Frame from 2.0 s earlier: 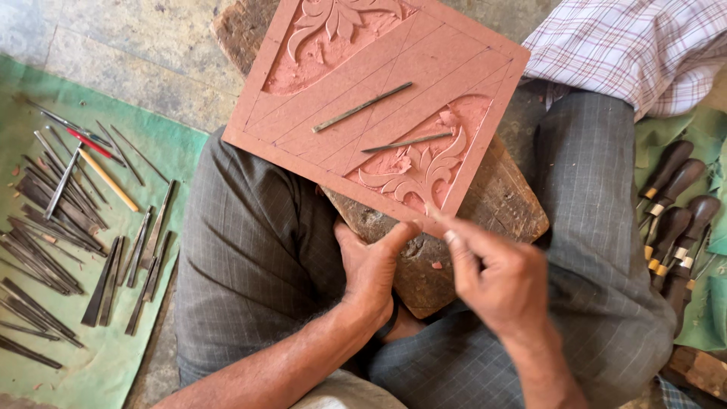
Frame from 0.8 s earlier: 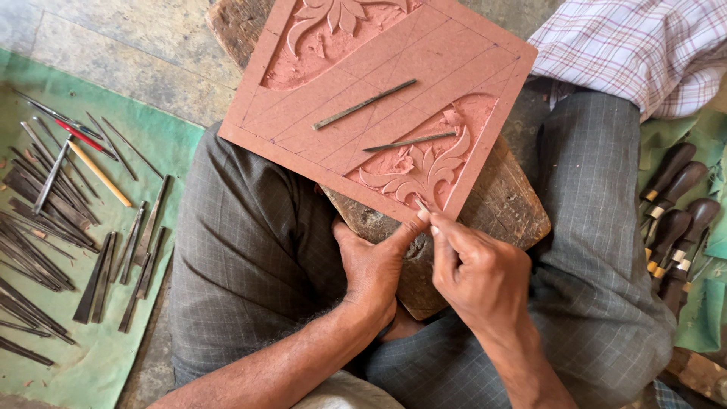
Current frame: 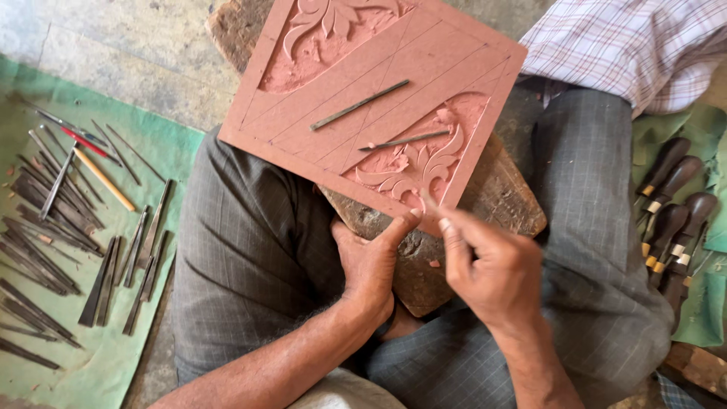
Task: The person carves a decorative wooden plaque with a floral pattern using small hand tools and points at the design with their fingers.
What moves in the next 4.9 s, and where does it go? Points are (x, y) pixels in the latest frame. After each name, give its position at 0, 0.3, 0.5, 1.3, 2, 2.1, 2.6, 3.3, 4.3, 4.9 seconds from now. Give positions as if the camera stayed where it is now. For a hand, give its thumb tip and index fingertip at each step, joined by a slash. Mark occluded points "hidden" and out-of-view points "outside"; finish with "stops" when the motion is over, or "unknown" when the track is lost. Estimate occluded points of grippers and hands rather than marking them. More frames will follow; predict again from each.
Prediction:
thin metal carving chisel: (431, 204) (420, 208) (419, 206) (416, 205) (419, 204) (418, 202) (417, 207) (413, 199) (425, 212) (425, 211)
right hand: (446, 223)/(442, 208) (436, 226)/(433, 214) (435, 222)/(431, 210) (434, 220)/(429, 206) (434, 219)/(431, 208) (433, 217)/(429, 205) (434, 225)/(433, 211) (434, 214)/(430, 201) (442, 230)/(439, 218) (439, 227)/(436, 217)

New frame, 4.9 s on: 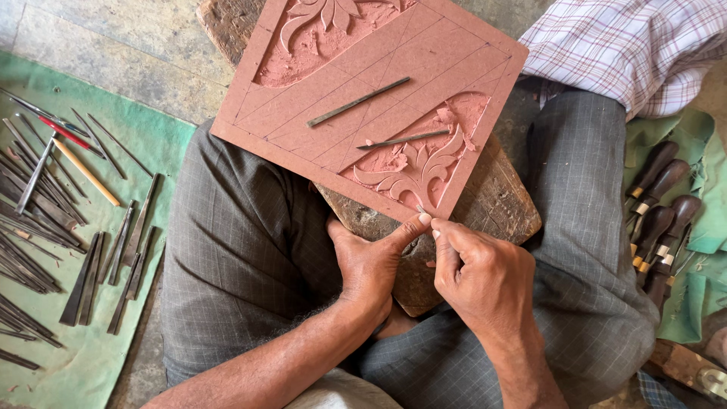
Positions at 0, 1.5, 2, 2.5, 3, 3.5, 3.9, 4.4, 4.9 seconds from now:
thin metal carving chisel: (424, 212) (420, 208) (422, 214) (415, 201) (422, 213) (419, 211) (421, 213) (461, 221) (437, 334)
left hand: (422, 219)/(360, 207) (416, 214)/(361, 206) (421, 218)/(360, 207) (414, 211)/(362, 206) (422, 219)/(359, 206) (417, 217)/(362, 206) (418, 216)/(361, 207) (391, 288)/(370, 249) (377, 347)/(409, 332)
right hand: (438, 229)/(434, 218) (437, 225)/(433, 214) (440, 231)/(436, 218) (434, 217)/(429, 206) (442, 231)/(437, 219) (436, 225)/(428, 213) (440, 228)/(433, 216) (466, 237)/(461, 223) (435, 342)/(450, 321)

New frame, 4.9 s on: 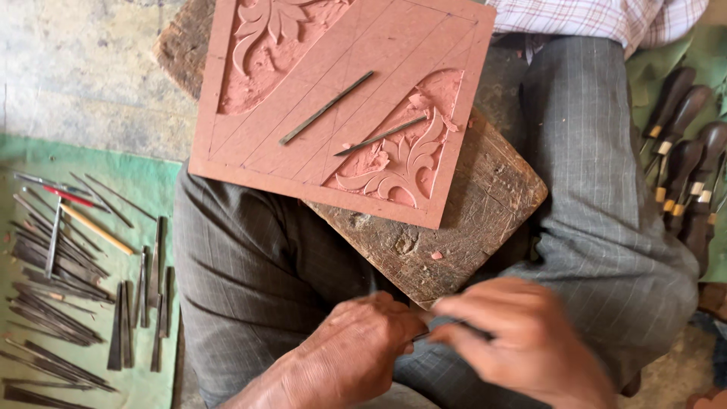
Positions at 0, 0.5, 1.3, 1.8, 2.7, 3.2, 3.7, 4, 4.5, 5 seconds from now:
thin metal carving chisel: (452, 327) (338, 165) (352, 181) (362, 187) (353, 190) (357, 190) (356, 177) (360, 175) (376, 171) (375, 158)
left hand: (395, 350)/(424, 330) (362, 175)/(354, 182) (365, 178)/(350, 177) (374, 181)/(365, 183) (364, 185)/(353, 185) (371, 184)/(364, 182) (373, 175)/(363, 174) (375, 171)/(367, 168) (388, 162)/(376, 162) (387, 152)/(377, 153)
right hand: (451, 336)/(462, 313) (617, 318)/(657, 307) (606, 304)/(638, 298) (603, 302)/(633, 294) (600, 296)/(626, 289) (601, 295)/(627, 288) (602, 297)/(628, 290) (604, 299)/(627, 292) (600, 293)/(626, 286) (601, 298)/(625, 292)

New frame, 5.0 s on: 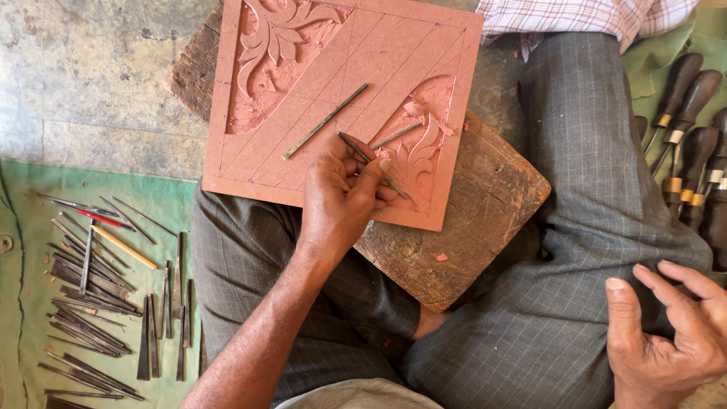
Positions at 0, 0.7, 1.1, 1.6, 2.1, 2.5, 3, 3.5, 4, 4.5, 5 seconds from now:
thin metal carving chisel: (374, 166) (407, 160) (392, 151) (355, 200) (356, 204) (371, 221) (360, 199) (368, 207) (369, 203) (389, 156) (416, 172)
left hand: (385, 159)/(376, 161) (418, 165)/(408, 158) (406, 157)/(396, 154) (367, 190)/(357, 192) (365, 198)/(360, 197) (380, 216)/(372, 216) (370, 195)/(363, 196) (378, 203)/(375, 203) (383, 201)/(378, 201) (398, 160)/(389, 156) (435, 175)/(428, 170)

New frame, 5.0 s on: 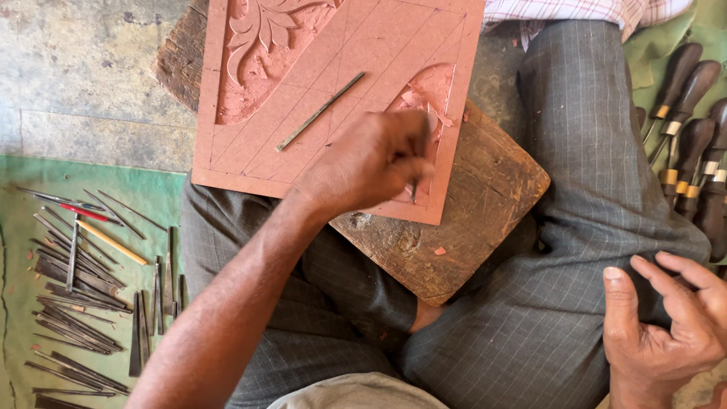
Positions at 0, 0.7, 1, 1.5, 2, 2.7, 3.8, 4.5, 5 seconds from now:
thin metal carving chisel: (415, 165) (368, 301) (340, 241) (266, 113) (263, 131) stops
pointed dark metal chisel: (373, 129) (373, 129) (373, 129) (373, 129) (373, 129) (366, 130) (374, 194) (347, 195) (339, 192)
left hand: (434, 167)/(427, 162) (378, 300)/(373, 306) (337, 271)/(343, 253) (258, 134)/(252, 124) (241, 201)/(231, 202) (273, 283)/(267, 282) (345, 222)/(328, 207) (349, 205)/(322, 219) (341, 205)/(323, 210)
right hand: (613, 283)/(638, 275) (613, 283)/(636, 273) (619, 286)/(639, 276) (629, 287)/(645, 278) (516, 243)/(530, 214) (380, 139)/(378, 116) (391, 198)/(376, 183) (368, 207)/(363, 193) (352, 198)/(344, 187)

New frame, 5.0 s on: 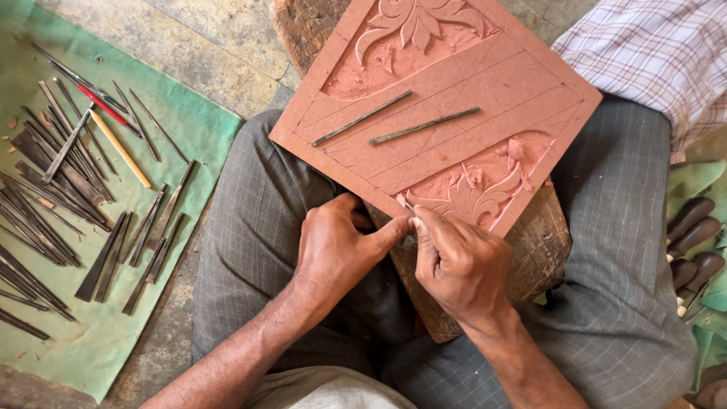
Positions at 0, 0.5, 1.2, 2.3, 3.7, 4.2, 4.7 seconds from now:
right hand: (420, 219)/(418, 206) (436, 231)/(431, 218) (420, 221)/(414, 207) (416, 223)/(417, 211) (430, 225)/(426, 209) (428, 230)/(422, 216) (428, 225)/(422, 209)

